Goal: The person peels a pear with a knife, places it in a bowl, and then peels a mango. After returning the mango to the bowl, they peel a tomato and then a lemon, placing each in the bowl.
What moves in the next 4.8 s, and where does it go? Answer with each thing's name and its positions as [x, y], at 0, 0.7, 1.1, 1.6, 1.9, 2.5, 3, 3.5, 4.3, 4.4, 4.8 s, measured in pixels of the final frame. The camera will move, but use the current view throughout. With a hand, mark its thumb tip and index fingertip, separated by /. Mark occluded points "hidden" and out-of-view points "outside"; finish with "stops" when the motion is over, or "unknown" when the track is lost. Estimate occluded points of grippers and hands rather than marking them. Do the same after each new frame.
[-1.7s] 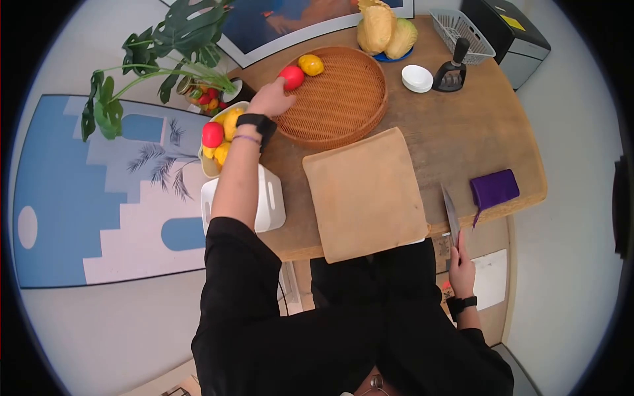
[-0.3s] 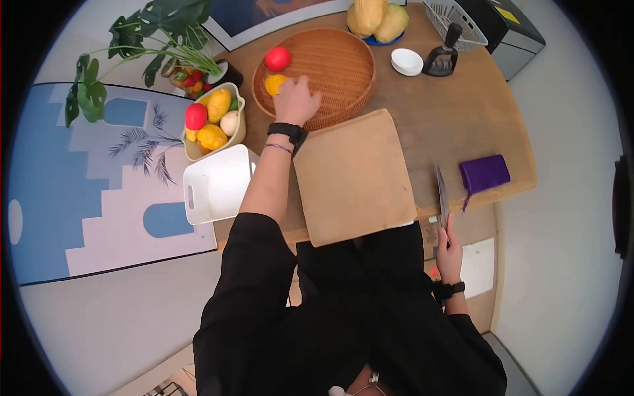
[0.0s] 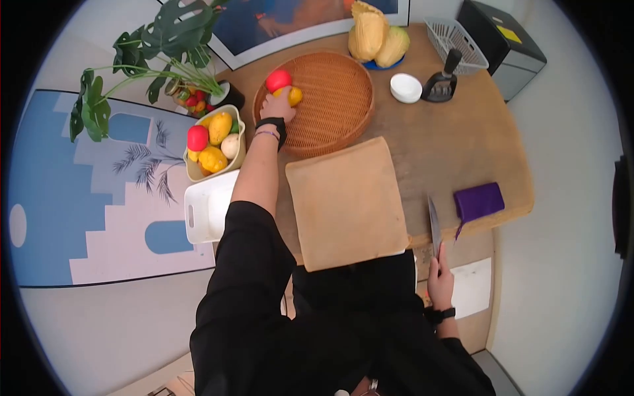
yellow lemon: [290, 96] [343, 192] [309, 251] [290, 260] [296, 261] [313, 259] [309, 267] [305, 269] [299, 257] [297, 257] [296, 262]
kitchen knife with black handle: [435, 228] [437, 227] [366, 248] [323, 273] [321, 252] [304, 256] [315, 255] [315, 264] [323, 239] [332, 228] [321, 242]
left hand: [293, 111]/[289, 88] [360, 199]/[341, 175] [303, 232]/[324, 227] [274, 241]/[307, 238] [283, 245]/[307, 233] [332, 268]/[320, 236] [309, 261]/[312, 237] [324, 282]/[311, 240] [323, 259]/[296, 229] [322, 259]/[295, 228] [318, 267]/[302, 230]
right hand: [434, 260]/[444, 241] [429, 259]/[437, 246] [382, 280]/[385, 255] [348, 298]/[344, 274] [346, 284]/[343, 258] [341, 284]/[334, 257] [349, 283]/[342, 256] [354, 289]/[343, 262] [357, 275]/[355, 246] [359, 266]/[357, 237] [354, 276]/[348, 248]

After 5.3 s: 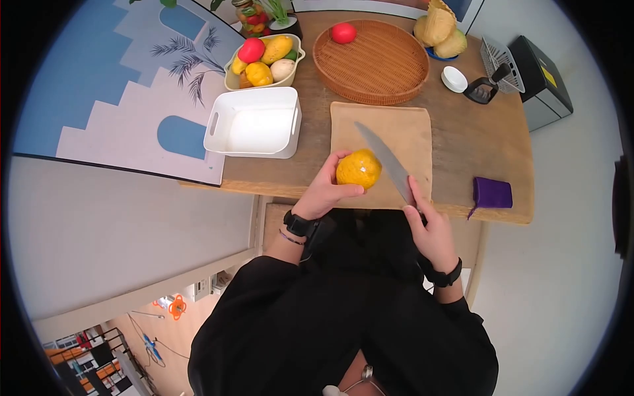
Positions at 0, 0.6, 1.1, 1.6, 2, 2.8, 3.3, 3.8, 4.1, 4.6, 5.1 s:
kitchen knife with black handle: [388, 162] [385, 158] [394, 154] [385, 161] [393, 153] [368, 176] [400, 162] [382, 163] [378, 161] [384, 162] [393, 159]
left hand: [362, 191]/[357, 155] [351, 186]/[355, 152] [327, 155]/[362, 159] [331, 155]/[372, 165] [351, 159]/[374, 163] [366, 192]/[372, 172] [367, 197]/[362, 159] [352, 183]/[334, 154] [354, 183]/[339, 155] [359, 186]/[340, 151] [356, 173]/[342, 144]
right hand: [406, 207]/[413, 175] [396, 206]/[400, 175] [405, 192]/[415, 163] [399, 201]/[408, 171] [412, 193]/[418, 164] [392, 215]/[395, 183] [414, 198]/[420, 170] [399, 203]/[405, 175] [397, 201]/[401, 173] [400, 204]/[407, 176] [401, 204]/[414, 174]

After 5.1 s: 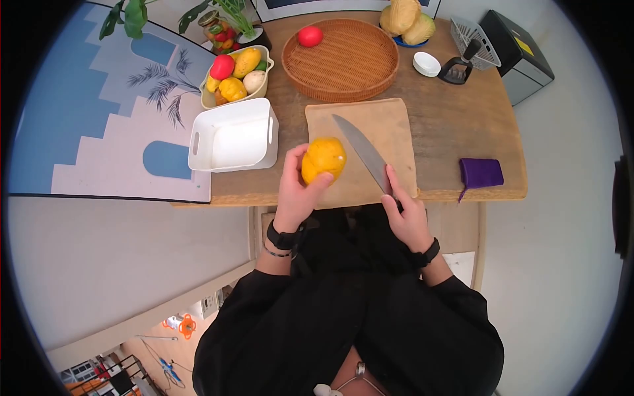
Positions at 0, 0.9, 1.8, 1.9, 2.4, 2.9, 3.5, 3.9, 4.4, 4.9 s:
yellow lemon: [324, 160] [316, 164] [332, 176] [336, 179] [340, 162] [347, 180] [335, 175] [330, 170] [332, 165] [343, 161]
kitchen knife with black handle: [366, 152] [349, 163] [338, 146] [347, 144] [324, 184] [359, 139] [343, 147] [339, 156] [361, 134] [321, 183]
left hand: [329, 172]/[313, 146] [291, 149]/[321, 144] [309, 158]/[340, 160] [315, 160]/[346, 162] [318, 153]/[348, 154] [328, 163]/[351, 164] [311, 157]/[341, 156] [313, 154]/[344, 155] [311, 151]/[339, 153] [317, 156]/[348, 156]
right hand: [381, 196]/[389, 164] [371, 202]/[377, 168] [365, 182]/[365, 151] [372, 178]/[372, 149] [357, 212]/[352, 179] [380, 176]/[380, 150] [368, 188]/[371, 156] [372, 192]/[379, 159] [381, 174]/[385, 142] [356, 213]/[349, 181]

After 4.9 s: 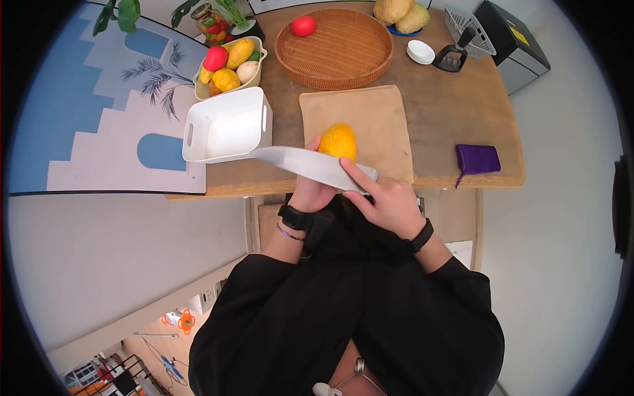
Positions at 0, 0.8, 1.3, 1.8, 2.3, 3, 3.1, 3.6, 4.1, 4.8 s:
yellow lemon: [338, 146] [341, 142] [335, 161] [331, 157] [330, 146] [322, 150] [319, 154] [325, 144] [322, 141] [318, 139]
kitchen knife with black handle: [315, 167] [322, 167] [336, 128] [331, 124] [316, 153] [343, 116] [321, 137] [319, 144] [313, 161] [322, 152]
left hand: [311, 141]/[343, 141] [316, 138]/[345, 140] [316, 144]/[342, 144] [310, 142]/[336, 139] [301, 135]/[330, 133] [299, 134]/[330, 134] [290, 135]/[322, 132] [296, 133]/[326, 128] [298, 133]/[327, 132] [296, 125]/[324, 124]
right hand: [352, 197]/[344, 164] [354, 195]/[349, 161] [364, 172]/[364, 138] [359, 170]/[359, 137] [351, 183]/[347, 151] [364, 156]/[369, 125] [357, 171]/[361, 138] [352, 175]/[349, 143] [351, 186]/[342, 155] [356, 179]/[351, 147]

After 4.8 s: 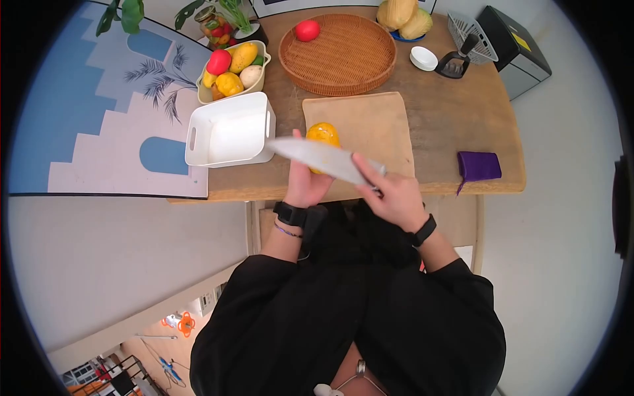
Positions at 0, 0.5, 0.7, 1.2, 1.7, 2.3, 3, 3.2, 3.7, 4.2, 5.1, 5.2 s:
kitchen knife with black handle: [326, 159] [321, 168] [348, 115] [337, 140] [321, 155] [323, 106] [321, 114] [315, 135] [316, 157] [320, 147] [335, 122] [320, 159]
left hand: [300, 132]/[329, 131] [307, 132]/[335, 133] [306, 131]/[335, 137] [303, 128]/[329, 128] [299, 128]/[327, 127] [302, 132]/[331, 131] [288, 130]/[322, 127] [281, 132]/[311, 125] [288, 131]/[322, 128] [296, 129]/[324, 126] [290, 131]/[325, 132] [292, 131]/[328, 132]
right hand: [359, 187]/[356, 155] [358, 189]/[355, 157] [373, 158]/[379, 124] [368, 178]/[369, 146] [355, 182]/[354, 150] [352, 146]/[355, 114] [353, 153]/[352, 122] [351, 170]/[349, 135] [350, 185]/[344, 152] [354, 174]/[348, 143] [368, 164]/[368, 132] [357, 183]/[352, 152]

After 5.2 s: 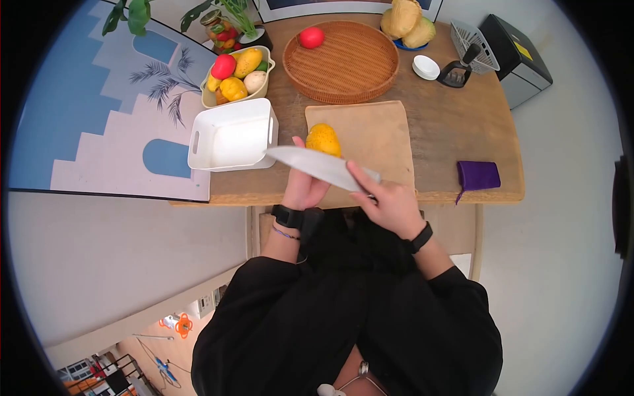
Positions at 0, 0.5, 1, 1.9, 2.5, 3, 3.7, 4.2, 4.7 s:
yellow lemon: [323, 146] [327, 148] [325, 153] [322, 154] [325, 150] [325, 151] [310, 145] [307, 143] [310, 156]
kitchen knife with black handle: [321, 167] [319, 170] [326, 158] [338, 135] [340, 140] [330, 147] [341, 144] [350, 127] [348, 124]
left hand: [294, 138]/[330, 140] [302, 139]/[332, 140] [298, 140]/[329, 141] [299, 140]/[333, 140] [296, 141]/[326, 134] [300, 141]/[324, 136] [310, 149]/[300, 133] [286, 138]/[318, 135] [291, 140]/[322, 146]
right hand: [357, 192]/[353, 161] [359, 195]/[350, 166] [358, 188]/[355, 157] [363, 179]/[363, 146] [373, 180]/[377, 147] [366, 185]/[364, 154] [375, 184]/[373, 151] [375, 167]/[378, 135] [376, 167]/[378, 138]

